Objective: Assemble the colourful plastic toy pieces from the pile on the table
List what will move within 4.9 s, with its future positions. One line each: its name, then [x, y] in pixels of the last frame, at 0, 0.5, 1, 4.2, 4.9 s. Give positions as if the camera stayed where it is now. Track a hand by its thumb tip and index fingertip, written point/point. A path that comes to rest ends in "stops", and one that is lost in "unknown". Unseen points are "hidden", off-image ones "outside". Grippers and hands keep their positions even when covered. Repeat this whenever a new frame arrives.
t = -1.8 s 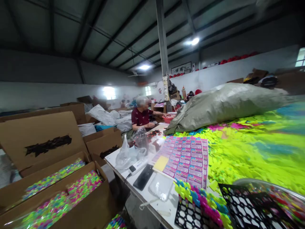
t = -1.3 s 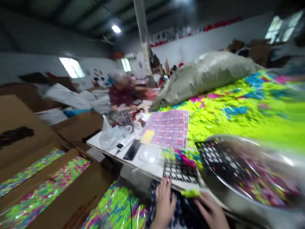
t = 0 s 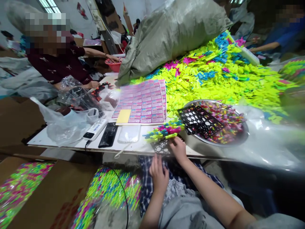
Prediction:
left hand: [163, 167]/[160, 156] [161, 165]/[159, 154] [162, 166]/[157, 156] [175, 173]/[178, 172] [176, 169]/[177, 167]
right hand: [171, 141]/[169, 141] [170, 140]/[169, 143] [169, 139]/[168, 143] [200, 82]/[198, 87] [220, 110]/[218, 111]

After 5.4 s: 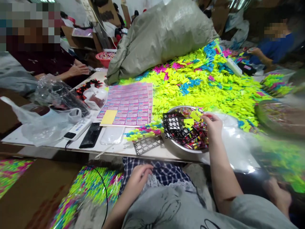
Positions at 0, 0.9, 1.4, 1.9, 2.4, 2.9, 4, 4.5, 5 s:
yellow plastic toy gun: [196, 116] [140, 154] [140, 155] [142, 158] [142, 159] [141, 161] [148, 141] [147, 144] [146, 140]
left hand: [149, 171]/[153, 168] [141, 157]/[140, 152] [141, 157]/[141, 152] [144, 160]/[145, 155] [145, 161]/[144, 155] [145, 163]/[144, 159] [142, 167]/[143, 157] [141, 168]/[143, 158] [140, 165]/[142, 157]
right hand: [203, 116]/[203, 115] [152, 162]/[151, 150] [149, 162]/[145, 165] [150, 169]/[143, 167] [151, 170]/[145, 166] [149, 169]/[148, 173] [148, 147]/[146, 146] [147, 148]/[146, 150] [147, 147]/[145, 150]

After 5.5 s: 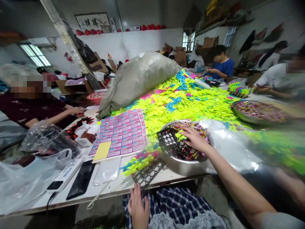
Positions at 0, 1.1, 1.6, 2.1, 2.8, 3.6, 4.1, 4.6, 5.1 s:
yellow plastic toy gun: [181, 135] hidden hidden [144, 208] [157, 199] [145, 211] [147, 209] [145, 212] [145, 209]
colourful candy tube: hidden hidden hidden hidden hidden hidden [156, 220] [157, 222] [157, 214]
left hand: [143, 196]/[138, 184] [112, 220]/[119, 206] unknown

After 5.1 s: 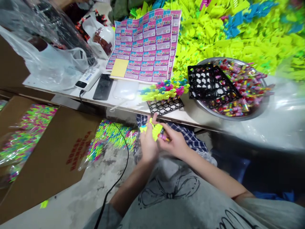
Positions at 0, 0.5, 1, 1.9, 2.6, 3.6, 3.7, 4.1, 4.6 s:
yellow plastic toy gun: [154, 130] [153, 128] [153, 127] [154, 125] [148, 119] [147, 104] [148, 105] [148, 101] [148, 98]
left hand: [150, 123]/[154, 116] [149, 122]/[156, 115] [149, 120]/[156, 113] [153, 119]/[159, 119] [155, 127]/[156, 126] [153, 107]/[152, 105] [154, 107]/[153, 105] [157, 105]/[155, 106] [155, 104]/[152, 107]
right hand: [159, 140]/[156, 126] [158, 138]/[155, 126] [158, 137]/[155, 124] [160, 136]/[158, 139] [156, 130]/[155, 134] [177, 110]/[172, 108] [177, 110]/[172, 108] [176, 110]/[171, 108] [175, 112]/[170, 110]

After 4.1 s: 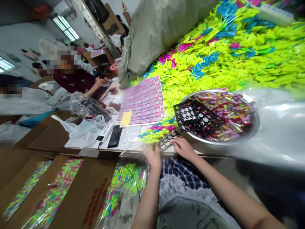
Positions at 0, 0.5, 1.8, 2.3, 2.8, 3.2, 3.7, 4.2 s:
blue plastic toy gun: hidden hidden [196, 73] [185, 89] [164, 118] [136, 141] [138, 143] [144, 145]
right hand: [175, 144]/[171, 144] [174, 147]/[169, 147] [197, 71]/[200, 70] unknown

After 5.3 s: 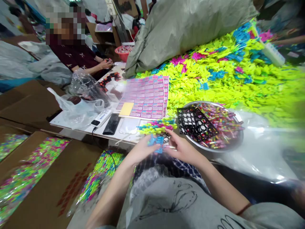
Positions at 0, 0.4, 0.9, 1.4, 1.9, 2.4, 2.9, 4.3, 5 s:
blue plastic toy gun: [157, 142] [157, 144] [158, 144] [151, 150] [146, 146] [137, 140] [140, 141] hidden hidden
left hand: [162, 144]/[160, 139] [162, 146]/[161, 140] [162, 145]/[161, 140] [155, 147]/[151, 142] [154, 155]/[154, 152] [143, 141]/[145, 143] [145, 142]/[147, 143] [145, 158]/[142, 153] [145, 155]/[144, 150]
right hand: [166, 149]/[163, 131] [165, 152]/[157, 138] [165, 150]/[158, 138] [163, 155]/[165, 155] [151, 152]/[150, 155] [164, 156]/[161, 154] [164, 160]/[160, 158] [215, 112]/[213, 110] [213, 80]/[213, 81]

